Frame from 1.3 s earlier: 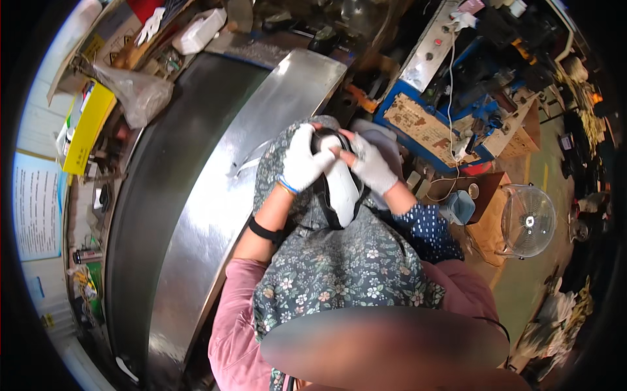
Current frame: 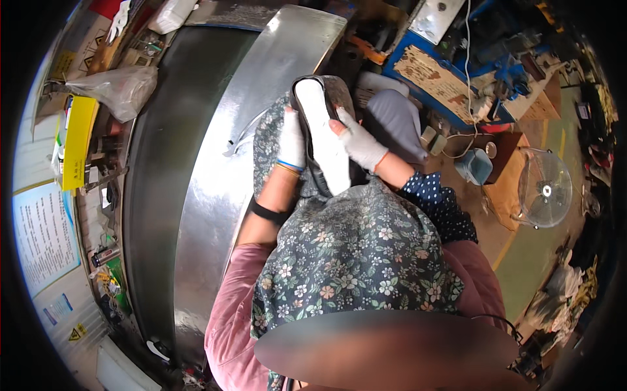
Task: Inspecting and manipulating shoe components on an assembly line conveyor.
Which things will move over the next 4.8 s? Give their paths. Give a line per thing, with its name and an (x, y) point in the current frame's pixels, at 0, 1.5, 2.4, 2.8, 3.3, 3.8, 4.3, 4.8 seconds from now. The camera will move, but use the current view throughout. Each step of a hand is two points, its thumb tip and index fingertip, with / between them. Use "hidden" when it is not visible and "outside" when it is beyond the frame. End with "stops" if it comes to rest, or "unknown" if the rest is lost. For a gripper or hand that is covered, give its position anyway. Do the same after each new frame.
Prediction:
black shoe with white bottom: (323, 135) (335, 149) (358, 156) outside outside stops
left hand: (281, 104)/(298, 100) (313, 109)/(309, 92) (278, 128)/(265, 111) (277, 125)/(265, 112) (273, 126)/(264, 112) (289, 125)/(291, 128) (255, 114)/(266, 98) (307, 136)/(299, 127)
right hand: (330, 123)/(332, 105) (321, 92)/(306, 87) (413, 138)/(385, 130) outside (321, 130)/(316, 118) (360, 126)/(362, 125) (358, 150)/(364, 142) (411, 162)/(406, 152)

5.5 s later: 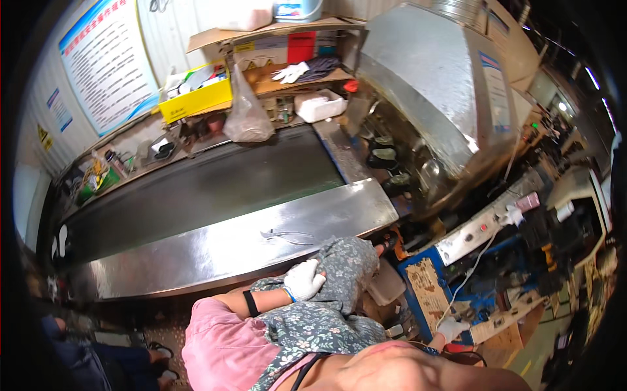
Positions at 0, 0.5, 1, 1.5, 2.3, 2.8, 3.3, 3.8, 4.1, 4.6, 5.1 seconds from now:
black shoe with white bottom: hidden hidden hidden hidden hidden hidden (138, 210) (136, 208) (136, 202) (140, 204) (226, 197)
left hand: (326, 276)/(318, 264) (319, 268)/(315, 258) (313, 267)/(311, 258) (316, 266)/(314, 257) (305, 262)/(303, 253) (305, 261)/(303, 249) (247, 244)/(247, 236) (158, 211)/(145, 218) (164, 213)/(158, 205) (156, 216)/(142, 219) (219, 234)/(227, 226)
right hand: (455, 319)/(464, 319) (454, 322)/(459, 320) (457, 320)/(463, 320) (457, 322)/(463, 321) (452, 319)/(451, 318) (452, 318)/(452, 320) (459, 319)/(454, 323) (450, 327)/(446, 329) (407, 343)/(405, 345) (393, 336)/(392, 337) (388, 260)/(386, 259)

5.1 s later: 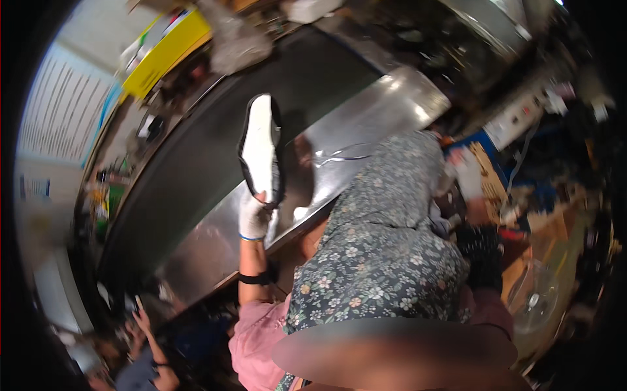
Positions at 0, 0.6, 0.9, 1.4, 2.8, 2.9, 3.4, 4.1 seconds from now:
black shoe with white bottom: (262, 149) (452, 226) (445, 214) (439, 216) (409, 198) (413, 204) (419, 215) (418, 213)
left hand: (264, 192)/(268, 176) (425, 199)/(416, 153) (423, 176)/(423, 135) (425, 180)/(421, 159) (380, 193)/(374, 185) (385, 177)/(391, 173) (425, 175)/(427, 162) (429, 198)/(426, 156)
right hand: (455, 156)/(451, 154) (434, 181)/(439, 166) (429, 197)/(434, 183) (426, 194)/(423, 191) (400, 205)/(424, 183) (403, 211)/(428, 186) (434, 163)/(419, 152) (430, 178)/(429, 159)

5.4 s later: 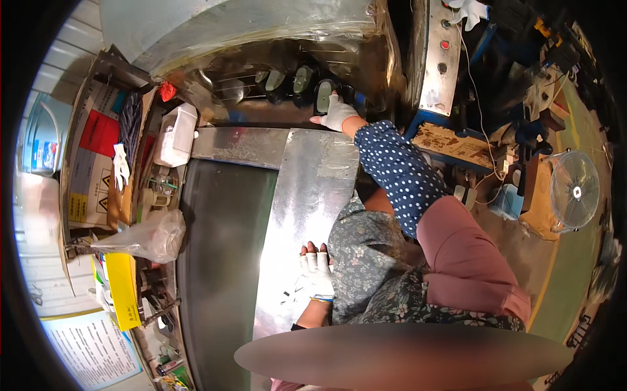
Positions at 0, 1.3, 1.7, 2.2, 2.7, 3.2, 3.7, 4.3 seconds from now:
black shoe with white bottom: (325, 98) (365, 117) stops
left hand: (324, 260)/(322, 243) (407, 305)/(404, 292) (415, 308)/(414, 300) (414, 310)/(414, 302) (414, 305)/(414, 297) (410, 304)/(410, 297) (411, 300)/(411, 295) (406, 297)/(402, 283)
right hand: (315, 115)/(335, 92) outside outside outside outside outside outside (359, 313)/(354, 306)

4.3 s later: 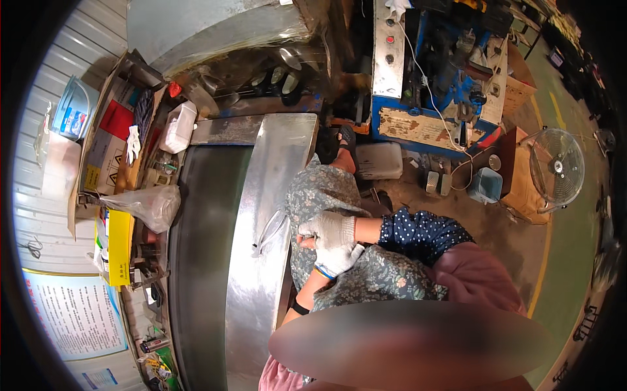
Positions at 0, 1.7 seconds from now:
left hand: (361, 248)/(356, 234) (342, 232)/(337, 228)
right hand: (307, 247)/(304, 243) (324, 216)/(318, 220)

